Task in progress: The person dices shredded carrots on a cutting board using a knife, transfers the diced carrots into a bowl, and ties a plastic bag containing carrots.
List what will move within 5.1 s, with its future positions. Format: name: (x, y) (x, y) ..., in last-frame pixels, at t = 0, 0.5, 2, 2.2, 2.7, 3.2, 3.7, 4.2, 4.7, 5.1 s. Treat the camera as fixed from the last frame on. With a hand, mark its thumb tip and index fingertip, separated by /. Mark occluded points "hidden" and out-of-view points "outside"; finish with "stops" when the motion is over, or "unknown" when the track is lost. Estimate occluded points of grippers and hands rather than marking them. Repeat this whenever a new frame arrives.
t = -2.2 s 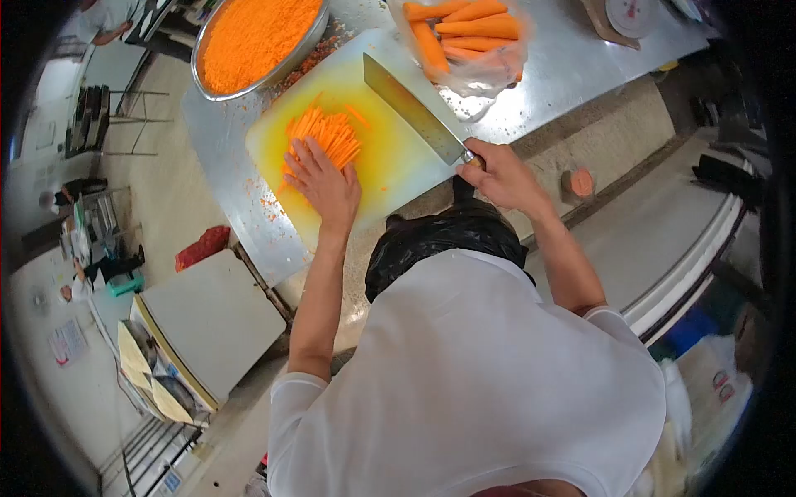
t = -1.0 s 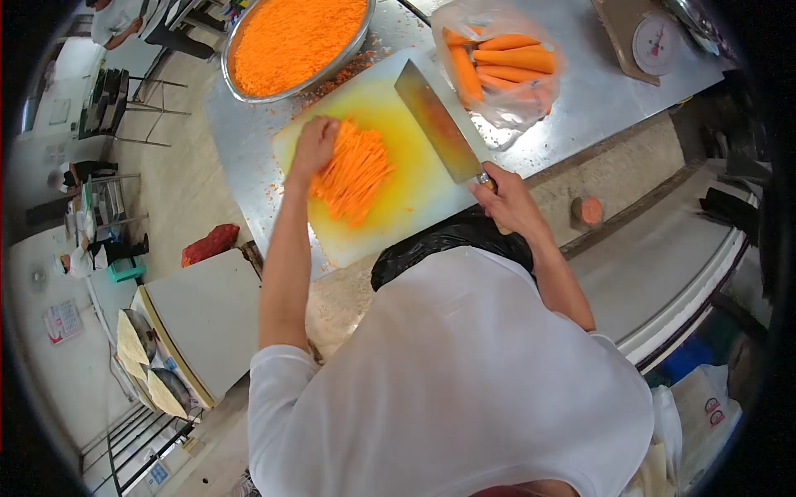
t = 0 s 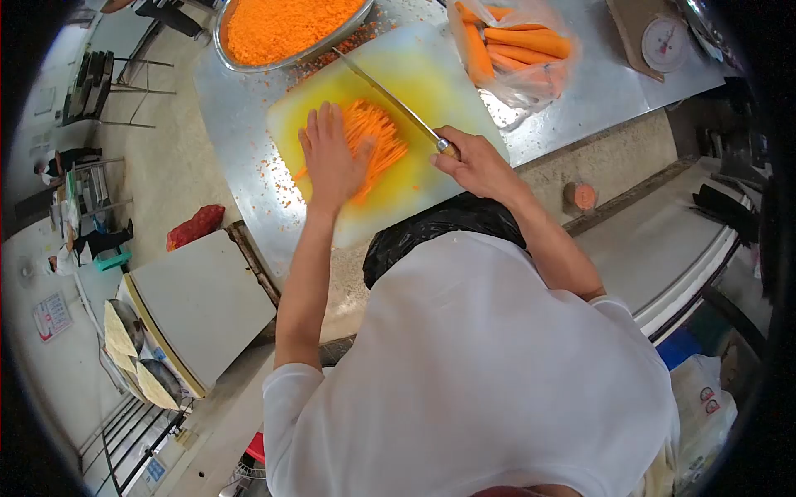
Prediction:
steel cleaver with wooden handle: (400, 107) (401, 113) (381, 112) (380, 112) (385, 112) (386, 115) (390, 125) (388, 131) (392, 113) (391, 117)
pile of shredded carrot strips: (363, 147) (354, 139) (342, 147) (342, 146) (339, 144) (341, 142) (342, 143) (342, 143) (357, 149) (358, 155)
left hand: (368, 137)/(339, 107) (379, 144)/(349, 110) (369, 120)/(366, 110) (376, 130)/(373, 119) (377, 131)/(375, 123) (379, 129)/(376, 121) (378, 130)/(376, 122) (378, 128)/(376, 121) (362, 115)/(358, 101) (350, 119)/(352, 109)
right hand: (434, 158)/(437, 145) (430, 154)/(433, 153) (409, 155)/(418, 167) (409, 155)/(416, 166) (408, 162)/(417, 183) (404, 161)/(414, 185) (400, 172)/(404, 190) (393, 177)/(395, 201) (405, 158)/(415, 185) (421, 158)/(427, 167)

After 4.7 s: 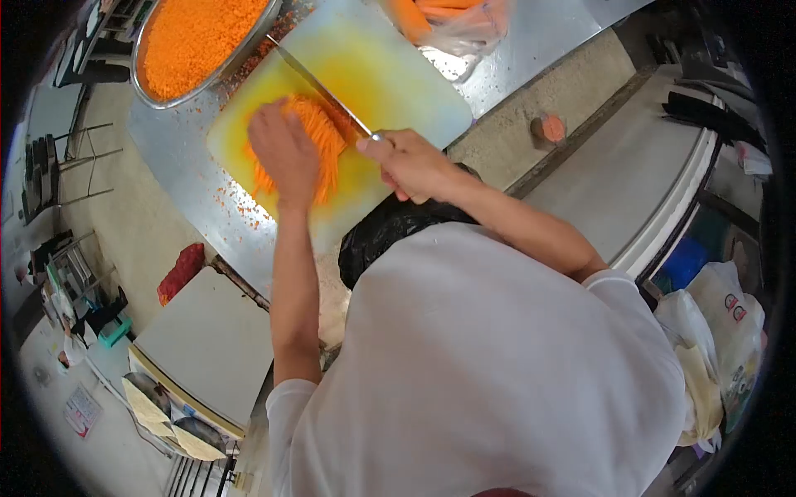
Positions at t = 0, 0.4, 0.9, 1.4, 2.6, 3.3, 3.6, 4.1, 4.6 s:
steel cleaver with wooden handle: (331, 98) (331, 103) (324, 93) (315, 95) (324, 103) (328, 115) (331, 121) (350, 99) (321, 120)
pile of shredded carrot strips: (306, 147) (310, 152) (311, 150) (301, 148) (304, 150) (292, 154) (289, 155) stops
left hand: (301, 110)/(293, 97) (290, 118)/(290, 107) (303, 107)/(300, 98) (310, 118)/(305, 102) (312, 117)/(306, 108) (322, 132)/(319, 127) (323, 133)/(317, 127) (371, 156)/(348, 145) (314, 131)/(306, 122)
right hand: (358, 142)/(378, 166) (376, 136)/(385, 143) (368, 127)/(383, 146) (363, 128)/(379, 144) (370, 140)/(392, 157) (368, 158)/(380, 174) (368, 171)/(389, 194) (398, 150)/(403, 164) (362, 153)/(383, 168)

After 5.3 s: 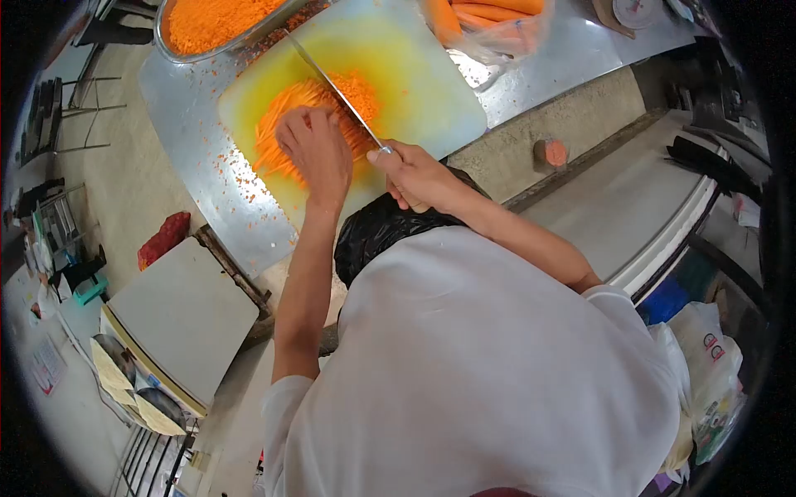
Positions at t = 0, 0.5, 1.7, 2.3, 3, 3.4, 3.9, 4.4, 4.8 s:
steel cleaver with wooden handle: (342, 99) (349, 109) (365, 91) (344, 94) (356, 67) (374, 71) (361, 92) (339, 96) (324, 91)
left hand: (337, 119)/(331, 111) (344, 127)/(340, 121) (332, 127)/(310, 99) (303, 98)/(302, 87) (309, 79)/(308, 75) (320, 77)/(317, 73) (304, 88)/(304, 77) (304, 96)/(305, 87) (314, 108)/(311, 101)
right hand: (369, 153)/(373, 165) (373, 164)/(381, 185) (393, 126)/(403, 146) (384, 129)/(390, 133) (400, 112)/(398, 110) (414, 117)/(414, 117) (402, 131)/(410, 148) (371, 127)/(390, 147) (365, 127)/(384, 148)

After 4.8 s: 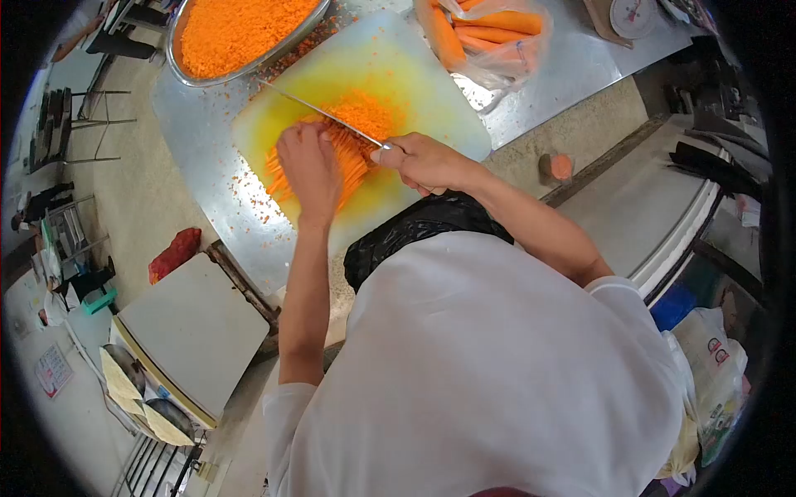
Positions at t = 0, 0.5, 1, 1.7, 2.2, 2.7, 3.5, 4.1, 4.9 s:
steel cleaver with wooden handle: (336, 119) (342, 131) (346, 137) (346, 140) (350, 136) (331, 126) (327, 124) (318, 127) (341, 125)
pile of shredded carrot strips: (321, 163) (309, 162) (307, 161) (305, 161) (326, 169) (323, 167) (326, 169) (323, 172) (306, 152)
left hand: (327, 135)/(323, 128) (338, 140)/(333, 134) (337, 141)/(333, 133) (335, 142)/(333, 130) (307, 130)/(306, 119) (318, 133)/(312, 120) (307, 130)/(304, 119) (317, 141)/(302, 127) (339, 166)/(308, 140)
right hand: (376, 153)/(394, 173) (377, 172)/(396, 194) (373, 186)/(385, 207) (366, 193)/(380, 220) (385, 169)/(406, 188) (367, 160)/(393, 184) (361, 156)/(390, 177) (353, 154)/(374, 168) (386, 176)/(391, 175)

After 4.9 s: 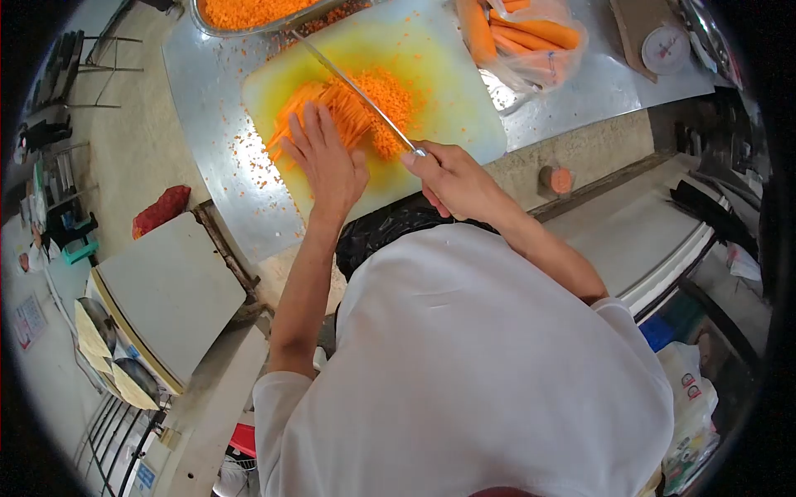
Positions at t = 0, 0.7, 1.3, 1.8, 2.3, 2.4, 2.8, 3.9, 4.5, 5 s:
left hand: (351, 141)/(324, 108) (343, 112)/(341, 101) (343, 115)/(342, 104) (344, 110)/(342, 102) (317, 102)/(317, 92) (270, 108)/(269, 95) (297, 135)/(279, 117) (340, 121)/(323, 92) (345, 96)/(342, 84) (347, 93)/(344, 82)
right hand: (404, 157)/(405, 158) (381, 144)/(400, 174) (375, 151)/(389, 182) (370, 162)/(381, 192) (362, 148)/(368, 169) (370, 149)/(382, 175) (390, 145)/(404, 168) (418, 148)/(429, 170) (392, 136)/(407, 161) (376, 145)/(388, 168)

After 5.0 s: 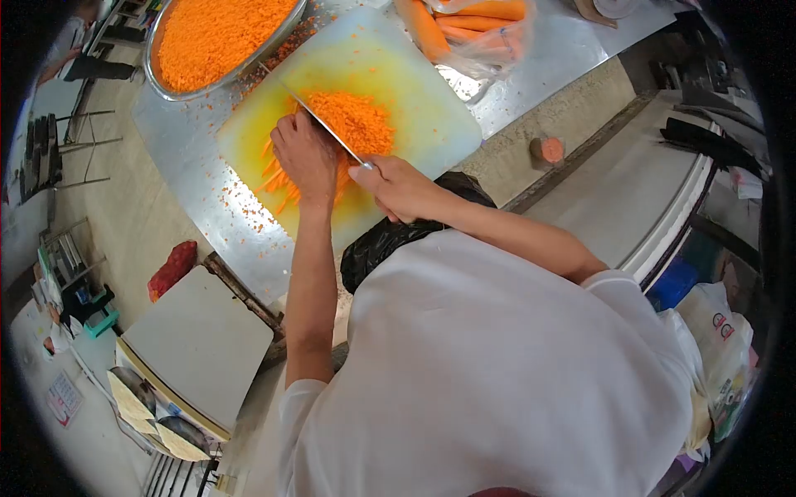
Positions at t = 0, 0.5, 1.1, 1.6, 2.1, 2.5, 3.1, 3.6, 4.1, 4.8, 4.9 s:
steel cleaver with wooden handle: (331, 132) (336, 127) (311, 115) (307, 118) (322, 131) (328, 135) (329, 145) (336, 156) (338, 151) (323, 139) (329, 141)
pile of shredded carrot strips: (301, 162) (315, 173) (320, 166) (319, 168) (303, 163) (294, 159) (292, 164) (291, 164) (291, 164) (290, 166) (309, 175)
left hand: (313, 125)/(307, 115) (300, 129)/(295, 119) (302, 128)/(298, 121) (299, 128)/(295, 122) (319, 146)/(313, 138) (321, 147)/(314, 138) (323, 145)/(317, 136) (319, 146)/(317, 136) (320, 149)/(316, 139) (317, 148)/(314, 140) (300, 144)/(292, 133)
right hand: (349, 170)/(368, 189) (384, 162)/(404, 177) (356, 146)/(388, 163) (345, 147)/(376, 165) (356, 160)/(380, 176) (361, 177)/(382, 199) (358, 193)/(373, 215) (362, 208)/(372, 232) (362, 203)/(371, 224) (344, 196)/(352, 215) (337, 190)/(351, 209)

